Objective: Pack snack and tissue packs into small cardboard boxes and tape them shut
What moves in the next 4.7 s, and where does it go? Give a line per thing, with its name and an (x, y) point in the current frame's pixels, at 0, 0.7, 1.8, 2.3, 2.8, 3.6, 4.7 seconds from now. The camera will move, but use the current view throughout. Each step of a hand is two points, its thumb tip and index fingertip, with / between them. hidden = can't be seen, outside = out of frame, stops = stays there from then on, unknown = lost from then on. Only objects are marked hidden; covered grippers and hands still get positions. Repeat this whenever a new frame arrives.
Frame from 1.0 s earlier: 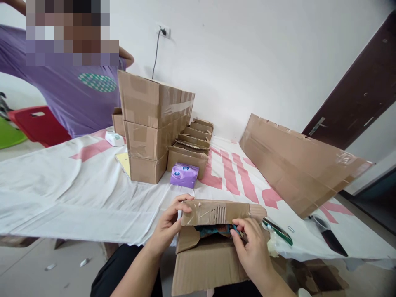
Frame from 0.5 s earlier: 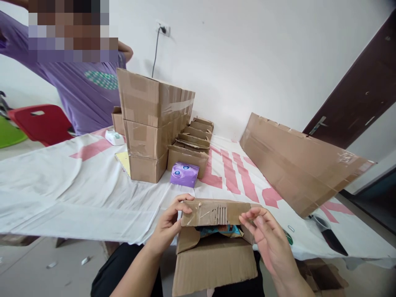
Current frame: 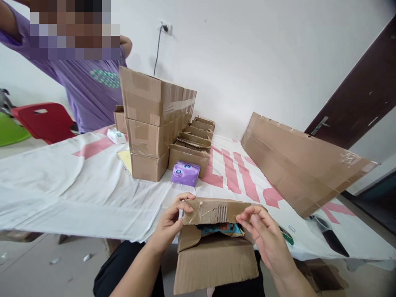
small open cardboard box: (217, 241) (217, 241) (217, 241) (216, 241) (215, 241) (217, 243) (218, 232)
left hand: (187, 216)/(190, 213) (187, 215)/(191, 212) (187, 214)/(190, 212) (187, 216)/(191, 213) (187, 214)/(190, 212) (186, 213)/(189, 211) (189, 208)/(193, 200)
right hand: (255, 214)/(247, 212) (251, 213)/(245, 218) (239, 230)/(236, 230) (239, 217)/(239, 224) (241, 227)/(240, 234) (270, 236)/(271, 242) (253, 221)/(249, 213)

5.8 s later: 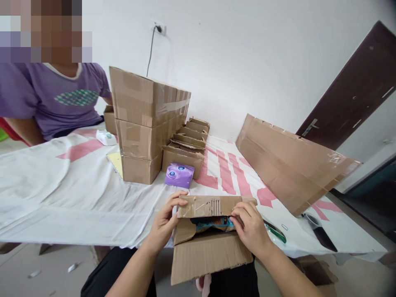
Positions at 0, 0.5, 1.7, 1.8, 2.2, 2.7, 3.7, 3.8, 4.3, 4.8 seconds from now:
right hand: (235, 215)/(233, 218) (232, 215)/(228, 220) (227, 215)/(224, 210) (228, 215)/(223, 211) (229, 213)/(222, 210) (227, 206)/(224, 211) (229, 205)/(225, 208) (227, 204)/(226, 211) (229, 208)/(227, 212) (228, 208)/(226, 212)

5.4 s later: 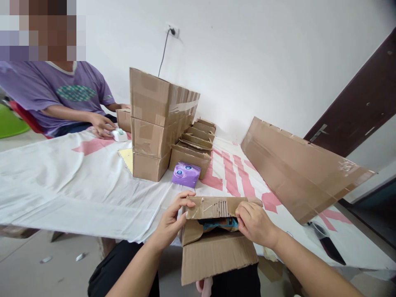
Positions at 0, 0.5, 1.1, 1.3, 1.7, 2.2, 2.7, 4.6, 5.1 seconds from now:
small open cardboard box: (219, 235) (220, 238) (221, 238) (221, 238) (222, 236) (222, 235) (220, 235) (214, 207) (214, 206)
left hand: (188, 211)/(194, 207) (191, 213)/(196, 208) (191, 212)/(195, 207) (191, 212)/(196, 206) (190, 211)/(197, 204) (191, 211)/(196, 199) (191, 213)/(193, 195) (184, 201)/(189, 194) (182, 200)/(190, 197)
right hand: (241, 216)/(238, 219) (261, 233)/(260, 236) (272, 245)/(273, 244) (273, 244)/(273, 245) (280, 235)/(277, 234) (265, 244)/(260, 254) (235, 242)/(228, 244) (215, 198)/(214, 183) (216, 197)/(214, 183)

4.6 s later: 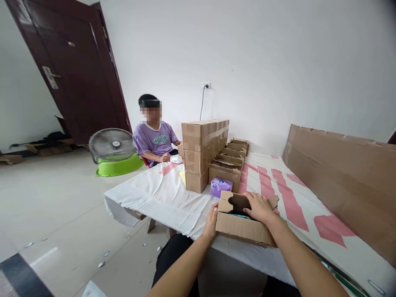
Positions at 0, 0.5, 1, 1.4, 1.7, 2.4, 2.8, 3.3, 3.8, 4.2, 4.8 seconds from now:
small open cardboard box: (244, 219) (244, 218) (245, 214) (247, 213) (248, 210) stops
left hand: (216, 208)/(222, 204) (215, 207)/(222, 206) (215, 205)/(223, 207) (220, 212)/(217, 199) (234, 195)/(231, 191) (231, 199)/(228, 191) (230, 198)/(227, 190) (251, 224)/(255, 222) (257, 232)/(260, 235) (254, 231)/(257, 234) (256, 234)/(257, 238)
right hand: (245, 210)/(243, 196) (246, 209)/(244, 196) (254, 196)/(252, 189) (293, 220)/(291, 214) (276, 226)/(276, 214) (272, 227)/(275, 216) (272, 226)/(275, 216) (271, 233)/(277, 228) (265, 234)/(268, 230) stops

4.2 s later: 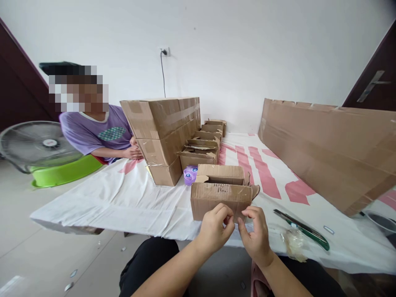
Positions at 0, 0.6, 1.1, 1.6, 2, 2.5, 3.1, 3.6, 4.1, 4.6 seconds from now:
left hand: (229, 218)/(232, 221) (231, 220)/(232, 224) (236, 220)/(237, 224) (254, 231)/(254, 238) (283, 237)/(286, 242) (286, 238)/(287, 231) (207, 206)/(209, 201) (197, 192)/(195, 185) (200, 204)/(200, 209) (205, 208)/(200, 193)
right hand: (242, 218)/(243, 215) (241, 218)/(241, 216) (240, 217)/(240, 216) (242, 249)/(237, 247) (246, 284)/(239, 286) (254, 279)/(245, 280) (251, 216)/(255, 200) (252, 211)/(259, 194) (250, 223)/(239, 212) (239, 224)/(232, 213)

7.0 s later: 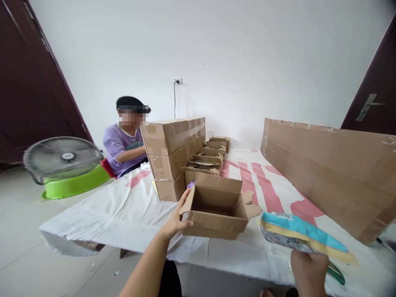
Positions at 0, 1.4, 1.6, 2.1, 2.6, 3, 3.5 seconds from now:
small open cardboard box: (216, 209) (208, 202) stops
blue and white snack pack: (301, 236) (245, 237) (249, 244) (240, 180) (232, 251) (208, 235) (207, 236)
left hand: (194, 222)/(189, 190) (232, 244)/(229, 227) (234, 248)/(233, 236) (223, 176)/(218, 171) (214, 242)/(214, 228) (194, 226)/(187, 215) (210, 250)/(221, 234)
right hand: (291, 231)/(287, 228) (261, 233)/(258, 214) (261, 235)/(256, 221) (250, 178)/(246, 178) (243, 235)/(239, 229) (226, 245)/(229, 229) (225, 244)/(228, 230)

